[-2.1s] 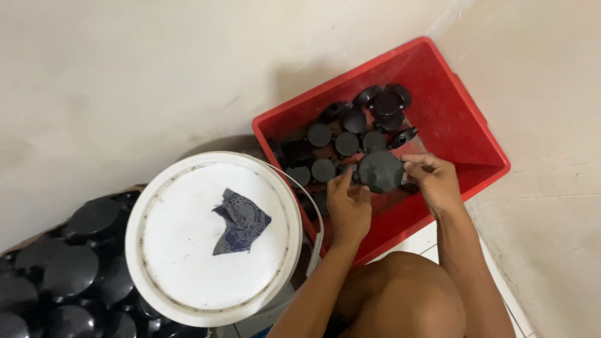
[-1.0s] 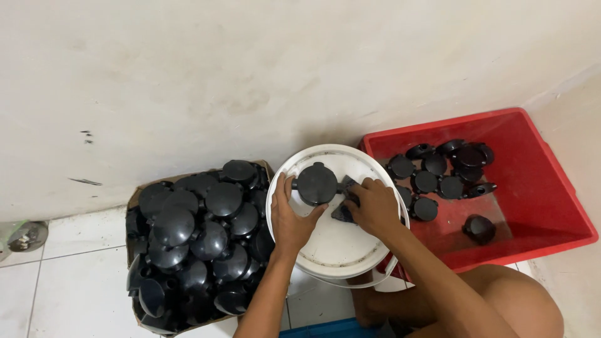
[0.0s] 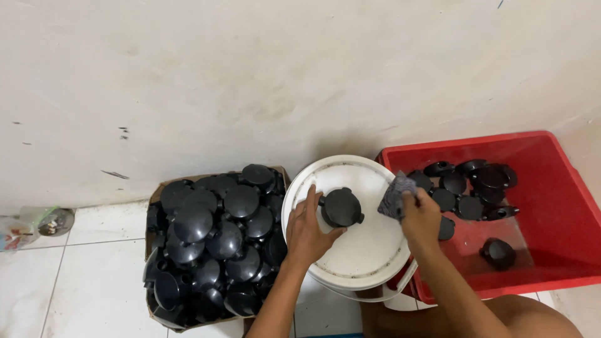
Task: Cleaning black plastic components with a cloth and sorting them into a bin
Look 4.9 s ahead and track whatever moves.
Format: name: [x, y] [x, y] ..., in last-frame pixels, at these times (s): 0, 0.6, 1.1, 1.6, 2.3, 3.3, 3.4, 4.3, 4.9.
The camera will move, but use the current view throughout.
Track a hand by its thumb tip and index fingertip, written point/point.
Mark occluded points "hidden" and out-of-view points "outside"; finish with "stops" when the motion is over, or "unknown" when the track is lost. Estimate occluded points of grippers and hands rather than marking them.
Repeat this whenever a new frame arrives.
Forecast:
black round plastic junction box: [341, 207] [338, 206] [329, 208] [333, 217] [335, 208] [344, 211] [343, 210] [324, 216] [333, 223]
blue-grey patterned cloth: [396, 196] [353, 187] [349, 194] [340, 197] [355, 196] [363, 231] [360, 230] [337, 204] [346, 201]
left hand: [343, 230]/[311, 184] [338, 223]/[317, 189] [328, 221]/[318, 192] [341, 228]/[327, 198] [337, 223]/[325, 196] [355, 234]/[326, 190] [359, 239]/[325, 190] [351, 242]/[331, 203] [342, 218]/[348, 216]
right hand: [405, 193]/[400, 197] [344, 214]/[354, 189] [329, 216]/[331, 190] [349, 213]/[344, 194] [356, 218]/[359, 197] [365, 204]/[352, 197] [365, 207]/[353, 198] [346, 222]/[328, 199] [346, 224]/[345, 194]

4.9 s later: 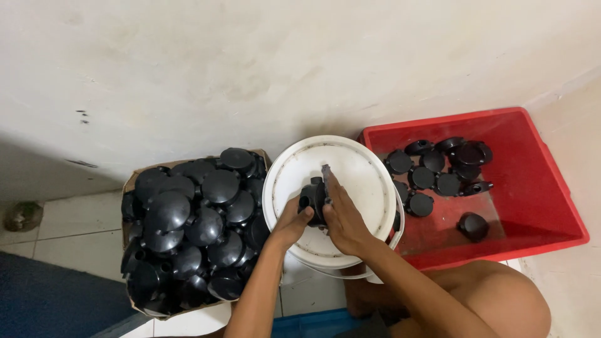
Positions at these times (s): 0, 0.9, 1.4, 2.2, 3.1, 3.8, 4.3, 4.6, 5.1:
black round plastic junction box: [313, 202] [313, 206] [308, 203] [310, 184] [313, 209] [297, 193] [294, 187] [299, 190] [298, 191]
blue-grey patterned cloth: [327, 180] [312, 187] [313, 186] [326, 188] [338, 215] [341, 191] [318, 206] [323, 203] [329, 223]
left hand: [321, 196]/[328, 194] [333, 214]/[332, 202] [314, 204]/[327, 200] [311, 196]/[305, 172] [299, 189]/[312, 182] [275, 182]/[293, 174] [273, 183]/[292, 176] [281, 181]/[293, 175] [286, 184]/[284, 173]
right hand: [325, 202]/[324, 172] [327, 199]/[311, 179] [312, 214]/[316, 174] [313, 217]/[321, 188] [327, 211]/[324, 213] [353, 183]/[348, 177] [312, 219]/[311, 210] [331, 216]/[321, 214] [326, 225]/[314, 207]

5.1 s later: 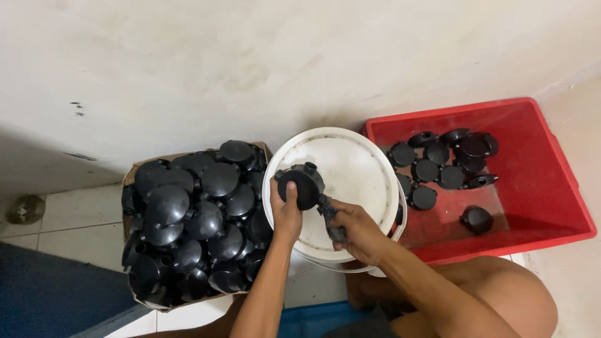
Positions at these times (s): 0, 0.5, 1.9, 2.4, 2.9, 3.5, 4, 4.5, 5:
black round plastic junction box: [300, 187] [306, 188] [309, 189] [325, 190] [331, 196] [313, 207] [319, 202] [313, 205] [291, 202]
blue-grey patterned cloth: [332, 220] [335, 222] [337, 204] [369, 173] [369, 178] [348, 209] [358, 212] [357, 182] [345, 182]
left hand: [288, 180]/[286, 169] [306, 179]/[299, 172] [314, 192]/[306, 175] [334, 202]/[315, 166] [337, 210]/[330, 183] [314, 196]/[320, 187] [327, 209]/[322, 183] [310, 198]/[312, 181] [299, 213]/[288, 191]
right hand: [329, 222]/[317, 203] [333, 225]/[324, 206] [348, 206]/[344, 222] [371, 180]/[364, 175] [371, 185]/[366, 178] [358, 221]/[345, 221] [354, 212]/[346, 213] [366, 191]/[355, 190] [330, 178]/[322, 181]

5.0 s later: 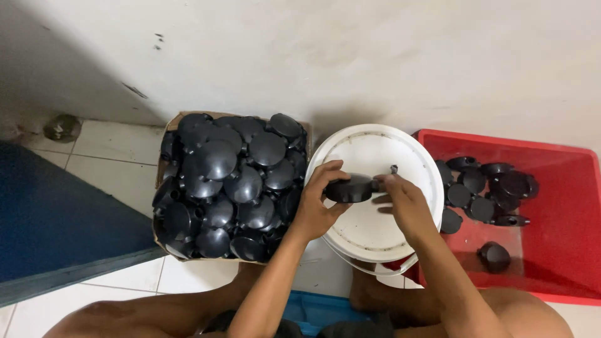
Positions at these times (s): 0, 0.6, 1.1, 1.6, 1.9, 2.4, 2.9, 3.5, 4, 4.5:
black round plastic junction box: [349, 189] [296, 148] [191, 141] [166, 155] [175, 156] [183, 153] [173, 147] [214, 135] stops
left hand: [351, 201]/[348, 177] [285, 178]/[251, 142] [176, 167]/[148, 147] [156, 162]/[149, 163] [155, 170]/[150, 168] [159, 169]/[157, 163] [160, 168]/[159, 152] [185, 130]/[194, 136] [377, 149]/[377, 145] [507, 185]/[492, 192]
right hand: [390, 175]/[376, 177] [313, 156]/[316, 141] [188, 142]/[193, 130] [158, 144]/[159, 138] [172, 148]/[175, 142] [177, 144]/[180, 134] [169, 136]/[165, 127] [240, 113]/[231, 111] [399, 139]/[408, 146] [527, 189]/[531, 198]

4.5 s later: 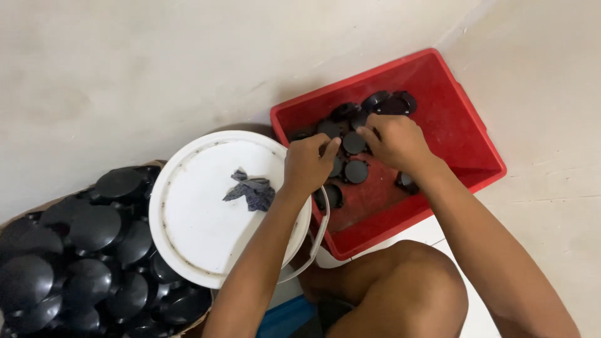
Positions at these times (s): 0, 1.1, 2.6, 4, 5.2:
blue-grey patterned cloth: [252, 192] [252, 192] [252, 192] [181, 213] [222, 180]
black round plastic junction box: [355, 172] [354, 167] [276, 169] [190, 208] [189, 217]
left hand: [337, 140]/[332, 152] [354, 170]/[339, 176] [245, 178]/[246, 158] [172, 241]/[138, 202] [172, 232]/[143, 206]
right hand: [364, 130]/[372, 137] [361, 163]/[363, 161] [315, 166]/[307, 152] [191, 242]/[171, 232] [237, 196]/[218, 184]

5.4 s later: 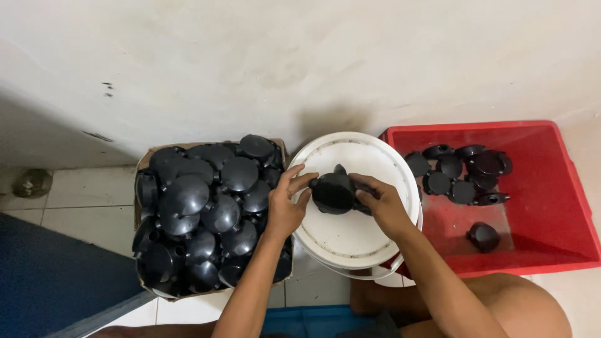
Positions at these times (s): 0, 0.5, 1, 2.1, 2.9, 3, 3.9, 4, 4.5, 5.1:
blue-grey patterned cloth: [358, 195] [371, 181] [340, 173] [344, 173] [336, 215] [365, 188] [370, 207] [366, 195] [367, 172] [369, 188]
black round plastic junction box: [333, 192] [345, 184] [327, 202] [332, 206] [304, 184] [312, 184] [333, 193] [337, 204] [338, 199] [338, 196]
left hand: [310, 191]/[305, 165] [320, 183]/[319, 167] [316, 187]/[330, 171] [342, 221]/[340, 170] [293, 181]/[295, 169] [305, 182]/[303, 170] [335, 192]/[319, 168] [347, 217]/[334, 174] [346, 207]/[333, 180] [342, 203]/[329, 181]
right hand: [358, 195]/[351, 177] [371, 183]/[372, 168] [342, 217]/[340, 182] [357, 192]/[348, 176] [355, 220]/[340, 207] [381, 198]/[379, 181] [367, 202]/[359, 194] [370, 204]/[363, 185] [367, 214]/[361, 187] [369, 213]/[371, 188]

